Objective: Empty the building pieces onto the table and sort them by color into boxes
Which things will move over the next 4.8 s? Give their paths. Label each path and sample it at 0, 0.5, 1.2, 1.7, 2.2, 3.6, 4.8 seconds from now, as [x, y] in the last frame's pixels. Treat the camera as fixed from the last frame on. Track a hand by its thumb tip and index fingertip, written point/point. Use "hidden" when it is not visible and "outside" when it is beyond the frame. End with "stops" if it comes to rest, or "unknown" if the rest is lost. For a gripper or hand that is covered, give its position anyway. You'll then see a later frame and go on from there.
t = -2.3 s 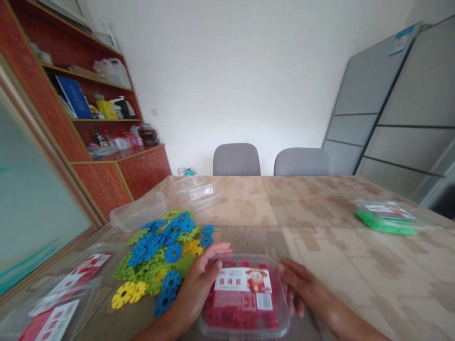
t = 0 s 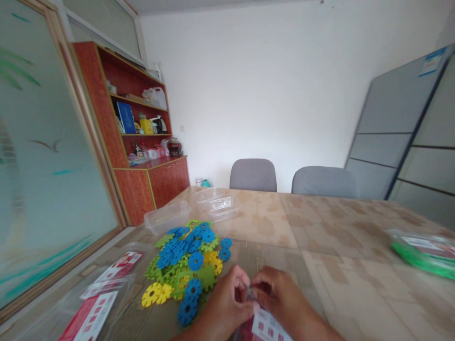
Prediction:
clear plastic box for red pieces: [262, 330] [261, 336] [272, 333] outside [275, 339] outside outside
clear lid with red and white label: [269, 325] [269, 330] [277, 327] [279, 335] [284, 335] outside outside
red building pieces: [250, 332] [251, 338] [261, 335] outside outside outside outside
left hand: [251, 307]/[248, 290] [262, 316]/[252, 303] [255, 287]/[263, 297] [256, 329]/[252, 290] [251, 279]/[253, 286] [254, 327]/[250, 309] [259, 340]/[250, 311]
right hand: [260, 292]/[253, 296] [256, 292]/[254, 299] [260, 282]/[263, 291] [255, 282]/[264, 296] [259, 274]/[263, 286] [261, 302]/[257, 301] [254, 304]/[247, 310]

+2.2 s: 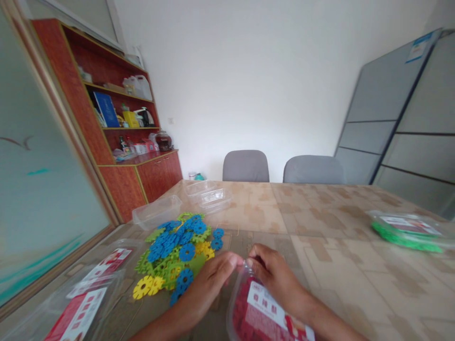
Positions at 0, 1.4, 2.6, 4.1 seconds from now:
clear plastic box for red pieces: [264, 317] [269, 336] [268, 337] [274, 338]
clear lid with red and white label: [272, 313] [272, 329] [271, 333] [279, 333]
red building pieces: [255, 320] outside outside outside
left hand: [240, 265]/[244, 271] [244, 308]/[240, 293] [248, 319]/[240, 295] [256, 311]/[261, 287]
right hand: [249, 260]/[253, 271] [251, 286]/[247, 285] [244, 288]/[237, 294] [244, 283]/[243, 291]

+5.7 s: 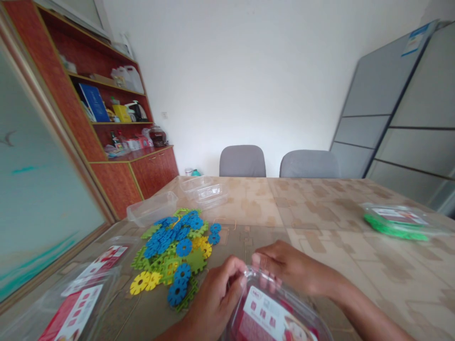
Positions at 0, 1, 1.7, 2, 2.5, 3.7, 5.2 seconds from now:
clear plastic box for red pieces: [274, 322] [266, 301] [270, 301] [270, 302] [269, 302] [153, 217] [150, 196]
clear lid with red and white label: [277, 317] [239, 257] [64, 282] [72, 283] [83, 277] [97, 274] [97, 274]
red building pieces: [263, 327] [269, 306] [270, 304] [269, 305] [269, 304] [155, 217] [173, 233]
left hand: [245, 275]/[248, 284] [191, 219]/[194, 205] [11, 292]/[8, 299] [27, 298]/[37, 293] [69, 283]/[74, 275] [138, 220]/[138, 202] [140, 215]/[132, 189]
right hand: [255, 256]/[266, 284] [266, 270]/[259, 284] [261, 277]/[266, 281] [264, 292]/[269, 295] [262, 287]/[264, 295] [254, 248]/[249, 252] [243, 281]/[228, 261]

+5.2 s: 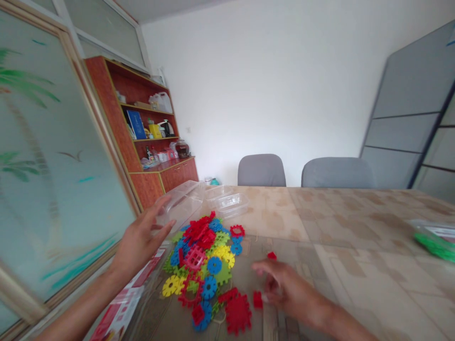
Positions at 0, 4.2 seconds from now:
clear plastic box for red pieces: [182, 204] [211, 191]

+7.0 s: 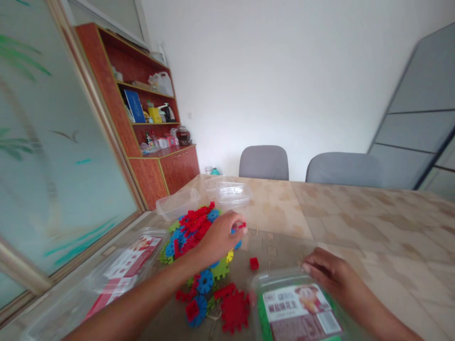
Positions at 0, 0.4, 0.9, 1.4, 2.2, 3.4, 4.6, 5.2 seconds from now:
clear plastic box of green pieces: [297, 314] [299, 318] [301, 325] [306, 324] [295, 317] [315, 325] [323, 337] [320, 329]
clear lid with maroon and white label: [299, 308] [300, 314] [301, 315] [307, 318] [295, 310] [317, 314] [328, 325] [325, 318]
left hand: [247, 231]/[247, 226] [270, 310]/[265, 288] [274, 304]/[262, 287] [276, 295]/[259, 287] [274, 290]/[267, 287] [268, 277]/[270, 294] [269, 285]/[269, 297] outside/[261, 263]
right hand: [304, 264]/[308, 280] [302, 264]/[307, 278] [285, 267]/[290, 275] [263, 266]/[279, 278] [260, 265]/[268, 275] [263, 265]/[273, 272] [269, 260]/[274, 278] [267, 262]/[277, 271]

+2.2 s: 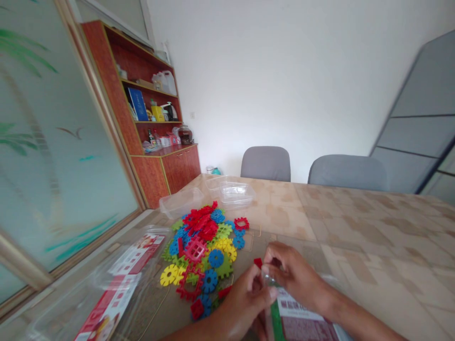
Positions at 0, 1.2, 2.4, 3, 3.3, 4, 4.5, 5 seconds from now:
clear plastic box of green pieces: [302, 317] [323, 325] [333, 338] [328, 329] [325, 328] [331, 336] [342, 326] [342, 326]
clear lid with maroon and white label: [304, 311] [328, 315] [339, 326] [334, 319] [332, 321] [346, 316] [326, 317] [126, 251]
left hand: [280, 290]/[272, 287] [273, 277]/[276, 294] [275, 285]/[274, 297] outside/[265, 263] [289, 261]/[290, 251] outside/[284, 272] [273, 293]/[271, 277] [117, 225]/[125, 223]
right hand: [265, 264]/[273, 275] [269, 265]/[278, 272] [276, 260]/[280, 278] [272, 262]/[282, 271] [281, 265]/[283, 272] [276, 250]/[288, 264] [313, 237]/[300, 232] [296, 247]/[290, 249]

